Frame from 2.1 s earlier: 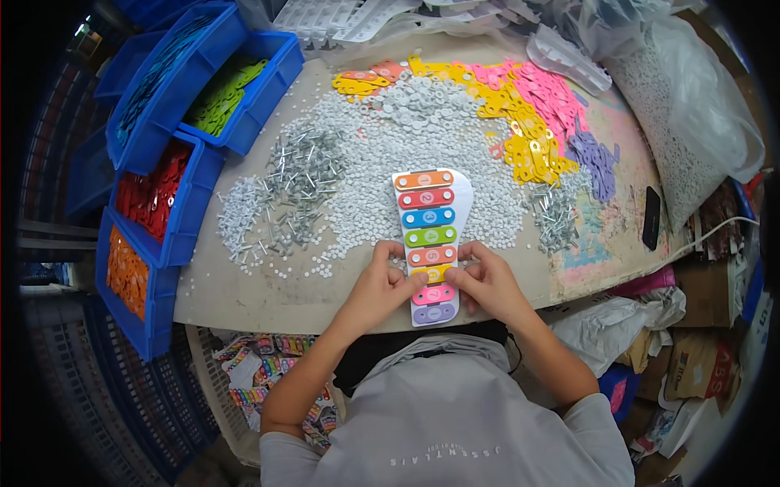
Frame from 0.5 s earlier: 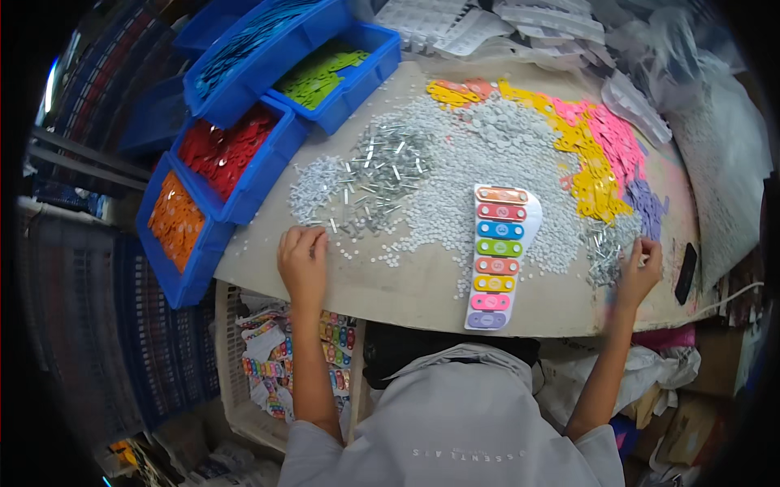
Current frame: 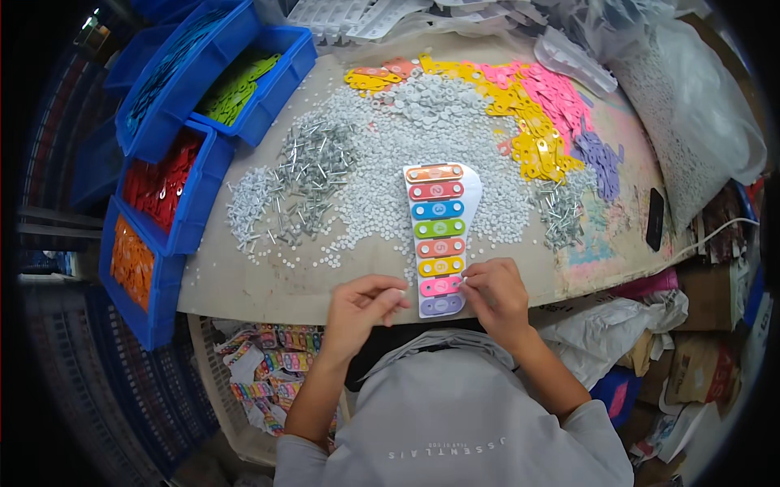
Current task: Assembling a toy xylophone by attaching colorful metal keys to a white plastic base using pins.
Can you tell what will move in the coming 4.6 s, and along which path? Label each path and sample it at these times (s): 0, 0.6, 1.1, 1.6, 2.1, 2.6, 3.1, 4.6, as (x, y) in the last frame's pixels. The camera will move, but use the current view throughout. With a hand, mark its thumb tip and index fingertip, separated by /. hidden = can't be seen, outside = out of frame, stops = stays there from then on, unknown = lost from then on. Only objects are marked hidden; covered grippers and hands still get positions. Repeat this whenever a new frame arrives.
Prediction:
left hand: (393, 290)/(400, 283) (427, 288)/(415, 264) (439, 288)/(435, 253) (417, 273)/(415, 255) (250, 253)/(248, 251) (308, 266)/(304, 264) (410, 305)/(417, 299) (438, 304)/(430, 284)
right hand: (466, 287)/(472, 283) (458, 291)/(467, 285) (451, 287)/(455, 290) (470, 273)/(469, 281) (486, 263)/(484, 264) (586, 210)/(588, 206) (603, 196)/(603, 192) (465, 302)/(468, 301)

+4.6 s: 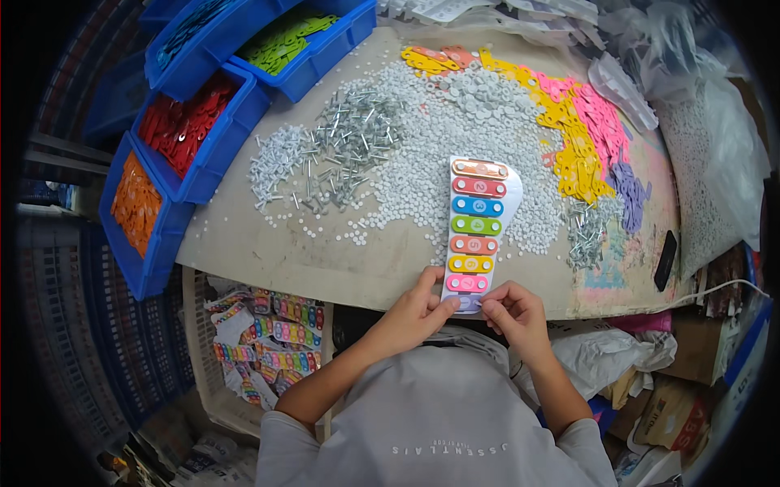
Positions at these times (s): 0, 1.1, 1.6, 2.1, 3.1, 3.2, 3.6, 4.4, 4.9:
toy xylophone with colorful keys: (477, 233) (381, 240) (287, 374) (293, 410) hidden hidden hidden hidden hidden
white plastic xylophone base: (620, 94) (620, 94) (620, 94) (620, 94) (620, 94) (620, 94) (620, 94) (596, 90) (608, 123)
left hand: (455, 301)/(448, 279) (410, 333)/(385, 273) (280, 365)/(282, 359) (307, 404)/(307, 409) (269, 312)/(251, 307) (307, 289)/(295, 284) (352, 260)/(346, 246) (345, 252)/(338, 239) (376, 263)/(360, 236)
right hand: (483, 303)/(485, 303) (434, 331)/(442, 324) (415, 288)/(412, 283) (421, 274)/(422, 272) (408, 292)/(412, 292) (412, 295)/(415, 291) (576, 107)/(584, 97) (590, 107)/(598, 64) (594, 147)/(643, 105)

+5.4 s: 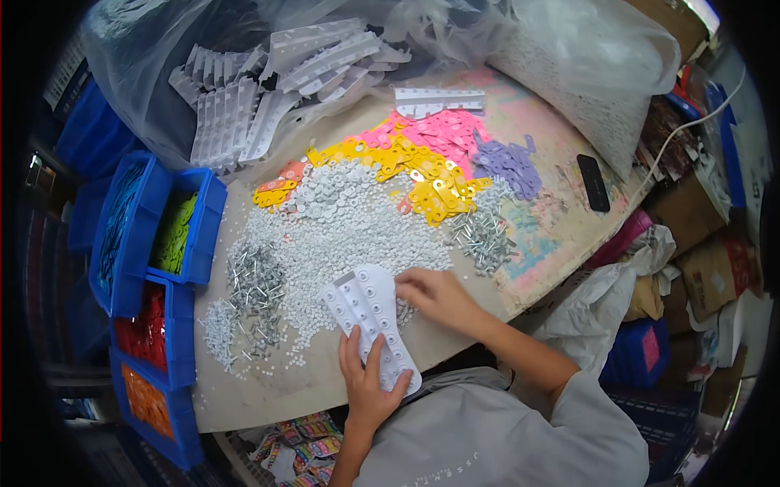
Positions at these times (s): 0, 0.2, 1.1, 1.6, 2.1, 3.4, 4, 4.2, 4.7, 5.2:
left hand: (408, 371)/(380, 338) (405, 361)/(377, 330) (283, 340)/(278, 337) (278, 338)/(277, 335) (335, 286)/(329, 283) (364, 279)/(356, 276) (280, 325)/(276, 323) (282, 324)/(277, 322) (319, 314)/(316, 307) (367, 305)/(364, 300)
right hand: (402, 290)/(399, 280) (447, 245)/(446, 238) (464, 232)/(459, 224) (355, 261)/(356, 254) (362, 265)/(353, 260) (472, 236)/(473, 232) (384, 293)/(376, 279) (374, 291)/(368, 278) (411, 281)/(405, 266) (478, 244)/(479, 238)

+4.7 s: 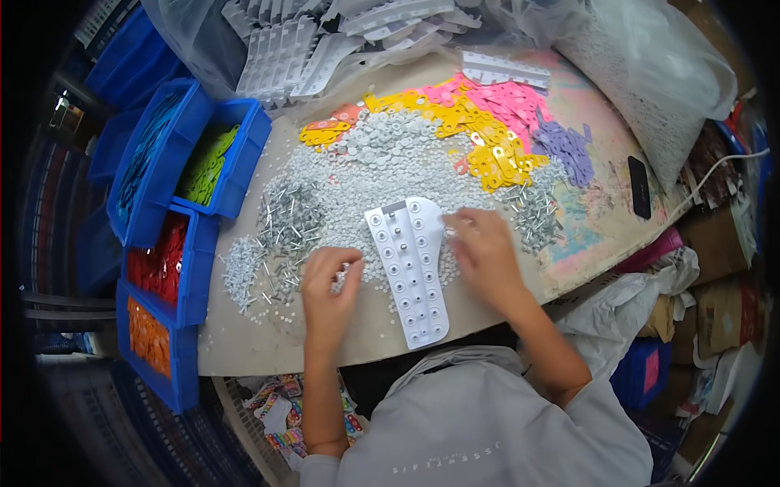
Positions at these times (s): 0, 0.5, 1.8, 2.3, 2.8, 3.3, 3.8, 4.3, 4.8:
left hand: (356, 264)/(355, 255) (408, 262)/(406, 256) (328, 271)/(320, 262) (418, 296)/(411, 289) (424, 304)/(417, 296) (307, 283)/(306, 275) (310, 285)/(307, 275) (426, 332)/(422, 325) (433, 342)/(427, 334)
right hand: (457, 244)/(455, 228) (526, 221)/(529, 215) (426, 286)/(420, 281) (520, 223)/(521, 214) (525, 214)/(525, 211) (505, 237)/(506, 230) (432, 318)/(431, 315) (445, 312)/(435, 302) (442, 312)/(434, 304)

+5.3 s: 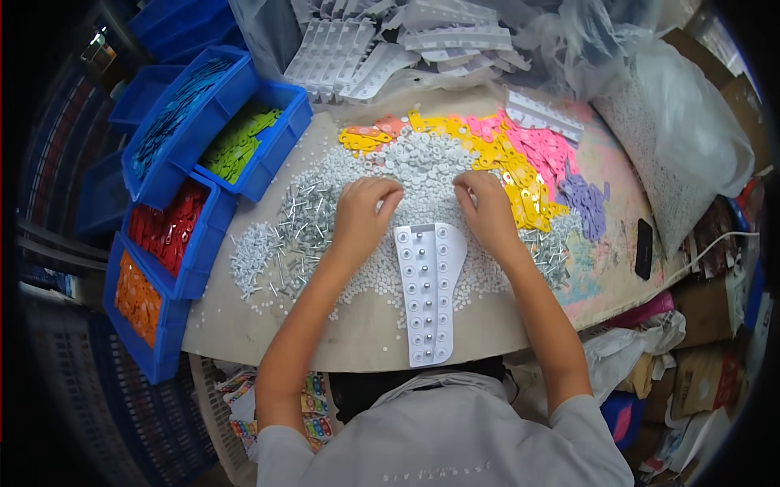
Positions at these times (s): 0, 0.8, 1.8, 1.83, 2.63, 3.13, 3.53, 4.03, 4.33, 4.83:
left hand: (399, 199)/(397, 194) (408, 193)/(410, 185) (401, 230)/(397, 227) (400, 227)/(397, 223) (382, 168)/(382, 164) (404, 254)/(406, 247) (411, 255)/(406, 250) (373, 185)/(371, 181) (361, 159)/(361, 157) (362, 181)/(360, 177)
right hand: (459, 193)/(459, 187) (456, 211)/(457, 204) (444, 235)/(447, 229) (445, 235)/(447, 229) (408, 176)/(406, 173) (452, 236)/(450, 227) (446, 249)/(446, 244) (448, 251)/(451, 246) (472, 228)/(473, 223) (473, 161)/(474, 159)

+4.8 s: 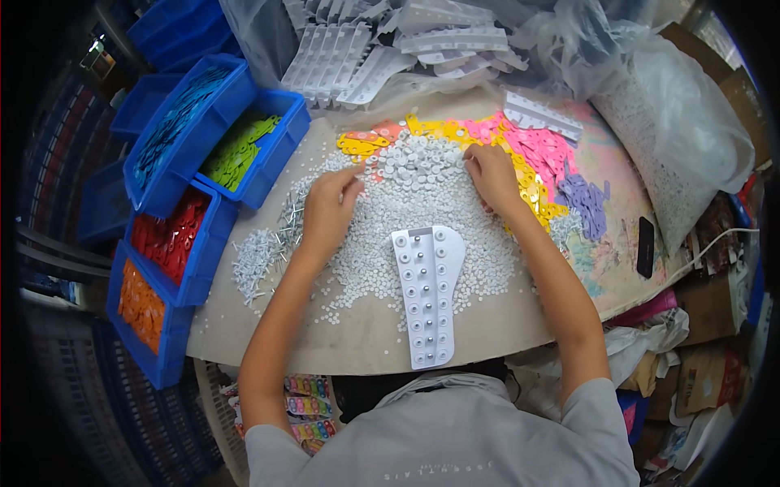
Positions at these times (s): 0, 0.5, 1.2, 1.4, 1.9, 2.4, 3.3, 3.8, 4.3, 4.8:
left hand: (359, 187)/(357, 183) (406, 279)/(408, 272) (409, 279)/(405, 270) (370, 192)/(366, 191) (369, 174)/(361, 172) (398, 272)/(400, 262) (409, 294)/(406, 290) (376, 186)/(374, 182) (384, 178)/(379, 173) (378, 173)/(378, 174)
right hand: (470, 163)/(470, 161) (454, 250)/(453, 245) (443, 274)/(449, 269) (447, 266)/(451, 263) (475, 153)/(477, 147) (473, 217)/(473, 211) (445, 291)/(447, 284) (475, 252)/(477, 248) (474, 168)/(476, 168) (471, 162)/(474, 161)

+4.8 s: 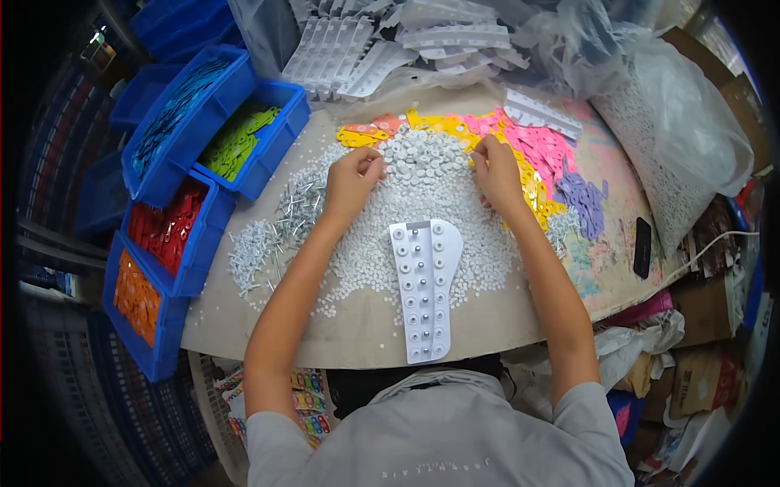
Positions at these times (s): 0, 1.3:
left hand: (380, 165)/(381, 166) (414, 304)/(410, 299)
right hand: (474, 158)/(476, 156) (442, 303)/(447, 296)

